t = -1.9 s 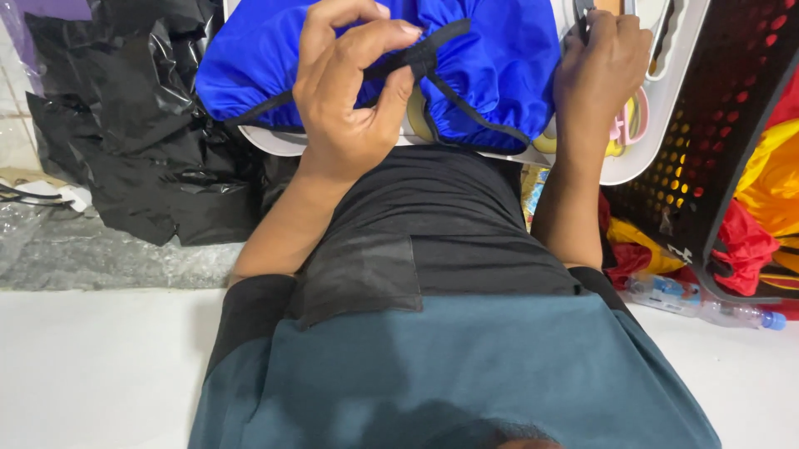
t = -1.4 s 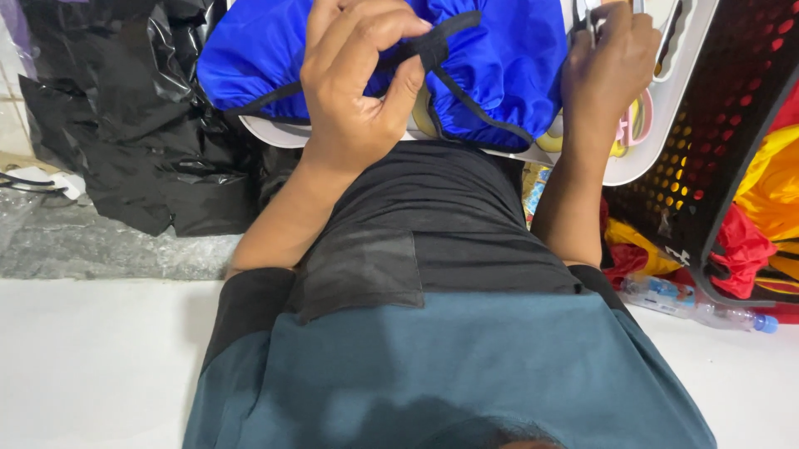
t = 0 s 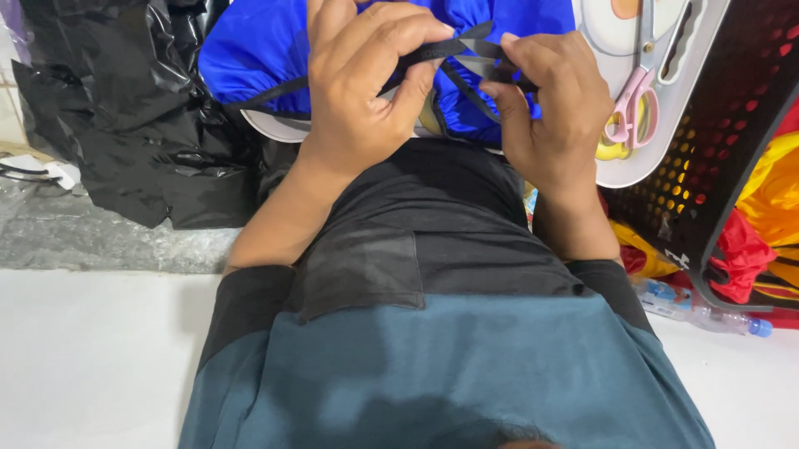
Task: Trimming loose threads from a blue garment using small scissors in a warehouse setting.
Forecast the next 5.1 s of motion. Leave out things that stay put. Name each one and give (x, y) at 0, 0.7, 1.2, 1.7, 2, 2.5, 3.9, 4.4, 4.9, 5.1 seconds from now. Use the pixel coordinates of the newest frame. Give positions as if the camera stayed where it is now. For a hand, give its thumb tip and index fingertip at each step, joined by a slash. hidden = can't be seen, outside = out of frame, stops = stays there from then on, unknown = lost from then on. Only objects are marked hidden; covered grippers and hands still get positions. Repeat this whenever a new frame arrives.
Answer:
blue garment with black trim: (431, 47) (436, 49) (452, 55) (450, 56) (453, 56) (450, 60) (453, 60) (452, 44) (463, 48) (461, 42)
small black thread snips: (497, 67) (507, 59) (524, 60) (531, 63) (493, 95) (533, 33) (496, 70) (537, 117) (491, 126) (489, 126)
left hand: (442, 63)/(448, 35) (442, 62)/(451, 33) (449, 62)/(458, 55) (435, 77)/(442, 58) (445, 72)/(456, 51) (455, 89)/(455, 72) (455, 67)/(460, 49) (455, 64)/(474, 51) (462, 70)/(465, 82) (459, 66)/(460, 77)
right hand: (481, 77)/(504, 42) (491, 70)/(516, 44) (484, 53)/(487, 45) (496, 61)/(508, 44) (449, 88)/(479, 75) (482, 21)/(496, 17) (477, 79)/(497, 50) (477, 85)/(527, 33) (475, 70)/(501, 76) (481, 71)/(507, 90)

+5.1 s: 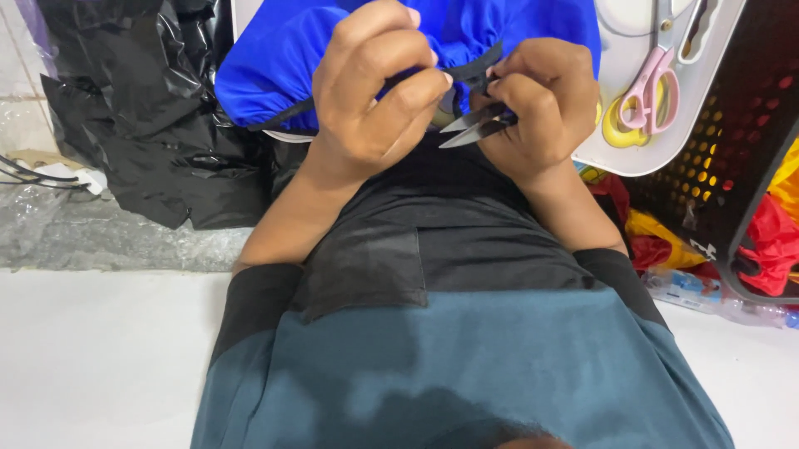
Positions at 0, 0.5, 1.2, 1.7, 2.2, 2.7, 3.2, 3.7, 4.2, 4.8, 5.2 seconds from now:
blue garment with black trim: (449, 37) (440, 39) (411, 21) (444, 36) (455, 38) (462, 31) (466, 29) (454, 40) (459, 18) (455, 44) (451, 45)
small black thread snips: (484, 122) (494, 104) (583, 44) (556, 72) (561, 69) (529, 63) (535, 77) (573, 33) (520, 80) (578, 70) (598, 60)
left hand: (448, 63)/(446, 75) (444, 45)/(428, 64) (439, 11)/outside (408, 6)/outside (435, 21)/outside (446, 36)/(452, 46) (461, 48)/(469, 26) (434, 38)/(437, 58) (461, 42)/(465, 33) (413, 23)/(408, 63) (402, 17)/(406, 39)
right hand: (475, 65)/(500, 85) (474, 64)/(509, 15) (530, 10)/outside (549, 54)/(553, 20) (525, 22)/(526, 4) (508, 10)/(523, 15) (509, 30)/(516, 20) (533, 18)/(528, 14) (487, 36)/(507, 15) (560, 8)/(571, 29) (559, 15)/(578, 22)

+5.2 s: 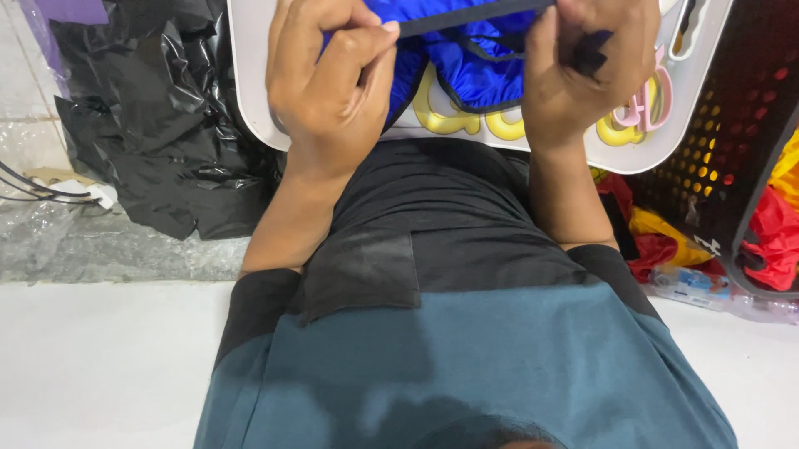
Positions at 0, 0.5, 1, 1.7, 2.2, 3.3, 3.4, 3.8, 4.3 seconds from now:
blue garment with black trim: (437, 44) (426, 45) (444, 18) outside outside (434, 51) (429, 52) (421, 51) (422, 56)
small black thread snips: (587, 52) (564, 25) (592, 63) outside outside (521, 49) (520, 57) (545, 27) outside
left hand: (386, 18)/(389, 39) (400, 23)/(399, 34) (412, 26)/(411, 12) (446, 36)/(457, 17) (438, 37)/(450, 22) (354, 31)/(361, 61) (349, 38)/(348, 72) (342, 41)/(343, 41) (314, 44)/(338, 47)
right hand: (546, 8)/(565, 14) outside (553, 43)/(544, 41) (750, 424)/(642, 324) outside/(687, 217) outside outside outside outside

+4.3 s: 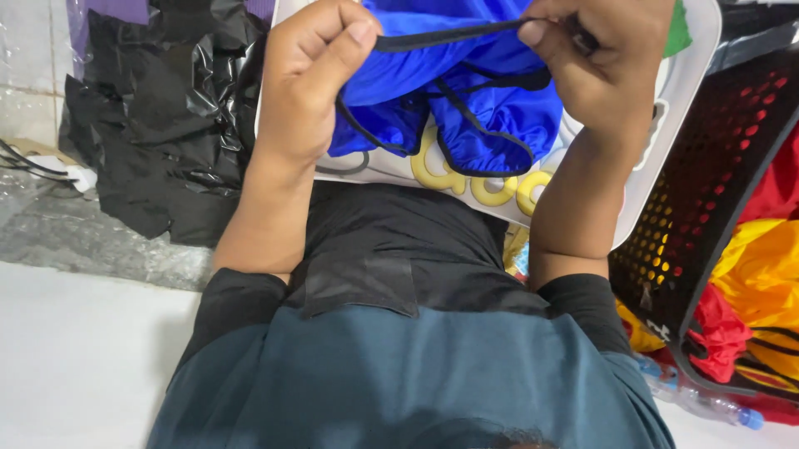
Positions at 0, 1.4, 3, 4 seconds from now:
blue garment with black trim: (443, 75) (446, 62) (458, 71) (462, 70)
small black thread snips: (582, 35) (568, 50) (568, 28) (589, 31)
left hand: (363, 35)/(380, 46) (375, 40)/(363, 69) (439, 20)/(433, 2) (390, 6)/(384, 9)
right hand: (520, 24)/(534, 14) outside/(549, 1) (497, 13)/outside outside/(575, 1)

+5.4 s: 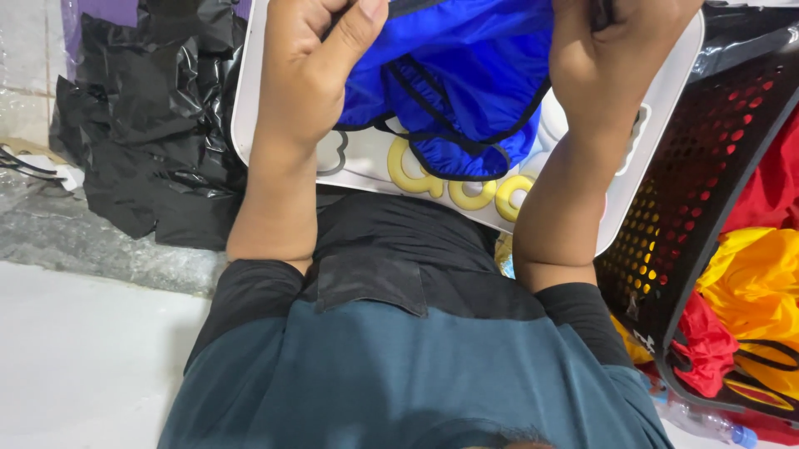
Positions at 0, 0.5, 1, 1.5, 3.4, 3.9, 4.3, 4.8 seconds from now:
blue garment with black trim: (449, 69) (460, 76) (457, 74) (459, 65) (462, 67) (429, 63) (414, 61) (470, 57)
small black thread snips: (602, 15) (574, 23) (539, 58) (583, 51) (580, 41) outside (457, 54) (618, 70)
left hand: (377, 4)/(393, 16) (406, 29)/(409, 4) (423, 16)/(407, 26) (367, 3)/(369, 19) outside unknown
right hand: outside/(592, 14) outside/(548, 17) (504, 0)/(523, 16) outside/(578, 5) outside outside (450, 65)/(449, 52) (490, 56)/outside

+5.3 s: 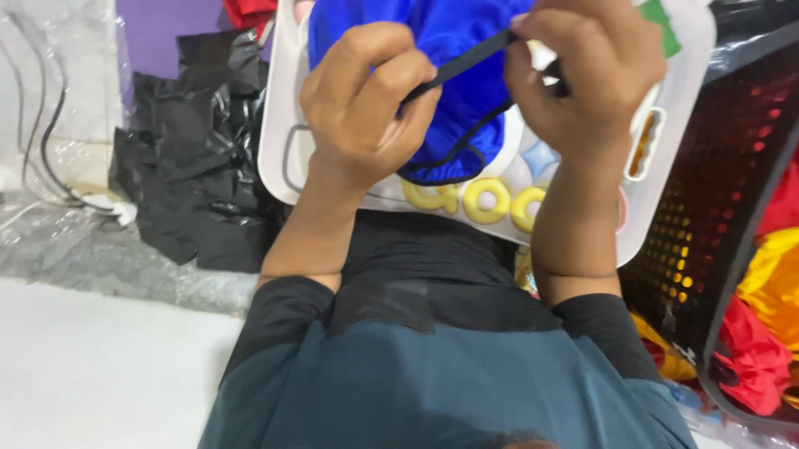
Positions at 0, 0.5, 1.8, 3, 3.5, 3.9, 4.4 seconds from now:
blue garment with black trim: (443, 75) (451, 67) (450, 81) (447, 85) (446, 81) (440, 88) (458, 97)
small black thread snips: (554, 77) (552, 74) (555, 103) (577, 53) (551, 71) (615, 83) (674, 445)
left hand: (433, 66)/(428, 68) (432, 54)/(438, 56) (438, 47)/(434, 58) (429, 37)/(429, 15) (428, 21)/(424, 24) (403, 32)/(397, 53) (416, 48)/(408, 59)
right hand: (512, 39)/(524, 22) (508, 30)/(519, 16) (509, 29)/(515, 43) (527, 5)/outside (521, 17)/(535, 26) (584, 77)/(617, 78) outside

